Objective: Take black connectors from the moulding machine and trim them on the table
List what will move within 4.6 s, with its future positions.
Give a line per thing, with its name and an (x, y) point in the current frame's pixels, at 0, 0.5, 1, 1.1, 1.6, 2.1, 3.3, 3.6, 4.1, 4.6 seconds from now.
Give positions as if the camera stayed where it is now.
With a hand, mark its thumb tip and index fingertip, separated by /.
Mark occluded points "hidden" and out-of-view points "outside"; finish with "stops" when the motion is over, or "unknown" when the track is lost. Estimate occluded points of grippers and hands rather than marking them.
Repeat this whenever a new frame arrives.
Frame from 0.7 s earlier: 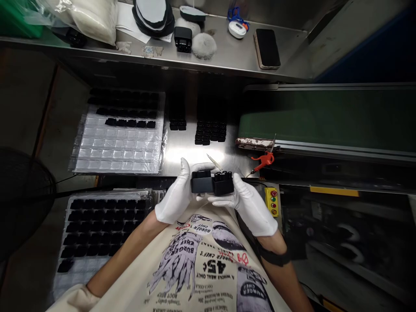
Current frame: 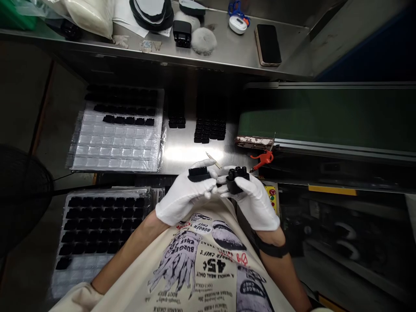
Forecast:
black plastic connector: (199, 175) (205, 181) (204, 177) (206, 178) (211, 182) (214, 178) (216, 174) (212, 172) (212, 172) (217, 178)
black plastic connector: (238, 179) (244, 180) (246, 177) (247, 178) (234, 181) (236, 178) (237, 176) (234, 173) (238, 174) (241, 179)
left hand: (217, 183)/(215, 162) (215, 173)/(224, 165) (205, 156)/(224, 167) (203, 152)/(225, 166) (208, 164)/(225, 165) (212, 168)/(228, 168) (223, 167)/(237, 170) (221, 166)/(231, 169) (219, 168)/(229, 171) (214, 168)/(228, 166)
right hand: (233, 177)/(228, 174) (235, 172)/(231, 175) (248, 154)/(237, 173) (251, 153)/(237, 174) (243, 170)/(224, 179) (242, 170)/(230, 177) (247, 166)/(231, 171) (243, 165)/(230, 168) (250, 170)/(232, 176) (254, 175)/(236, 178)

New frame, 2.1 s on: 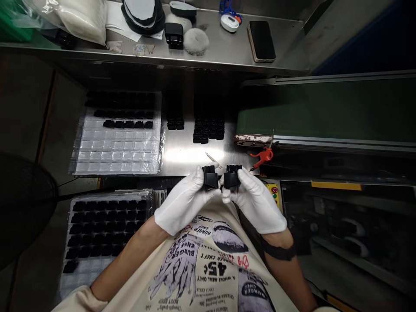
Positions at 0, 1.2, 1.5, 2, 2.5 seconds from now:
left hand: (207, 167)/(224, 167) (217, 166)/(232, 169) (215, 165)/(227, 168) (213, 167)/(224, 170) (208, 167)/(224, 164)
right hand: (237, 168)/(226, 176) (241, 164)/(226, 170) (238, 163)/(225, 167) (245, 168)/(227, 174) (250, 172)/(232, 176)

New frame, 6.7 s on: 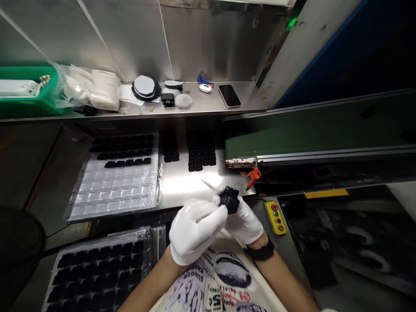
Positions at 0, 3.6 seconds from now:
black plastic connector: (229, 199) (206, 241)

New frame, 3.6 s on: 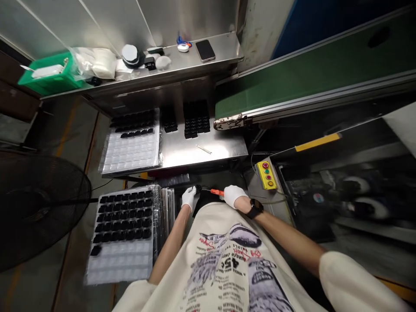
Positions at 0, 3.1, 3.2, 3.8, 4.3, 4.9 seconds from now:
orange air blow gun: hidden (212, 197) (212, 198) (213, 200) (215, 191) (237, 145)
black plastic connector: (197, 189) (190, 196) (189, 195) (192, 194) (197, 192) (194, 185)
left hand: (195, 187)/(195, 188) (188, 192)/(191, 194) (187, 192)/(189, 194) (189, 190)/(192, 193) (194, 189)/(195, 193) (193, 184)/(191, 188)

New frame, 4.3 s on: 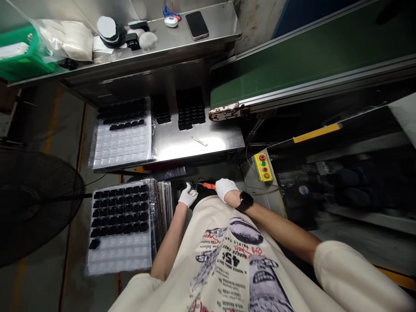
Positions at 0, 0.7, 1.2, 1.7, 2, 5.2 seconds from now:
orange air blow gun: (210, 185) (232, 139) (236, 119) (233, 122) stops
black plastic connector: (192, 185) (188, 179) (161, 160) (162, 115) (174, 119) hidden
left hand: (189, 182)/(190, 186) (187, 178)/(186, 182) (173, 157)/(167, 160) (157, 110)/(159, 122) (176, 111)/(175, 117) unknown
right hand: (218, 192)/(219, 191) (231, 145)/(230, 142) (230, 131)/(232, 131) (218, 136)/(224, 138) (178, 125)/(175, 107) unknown

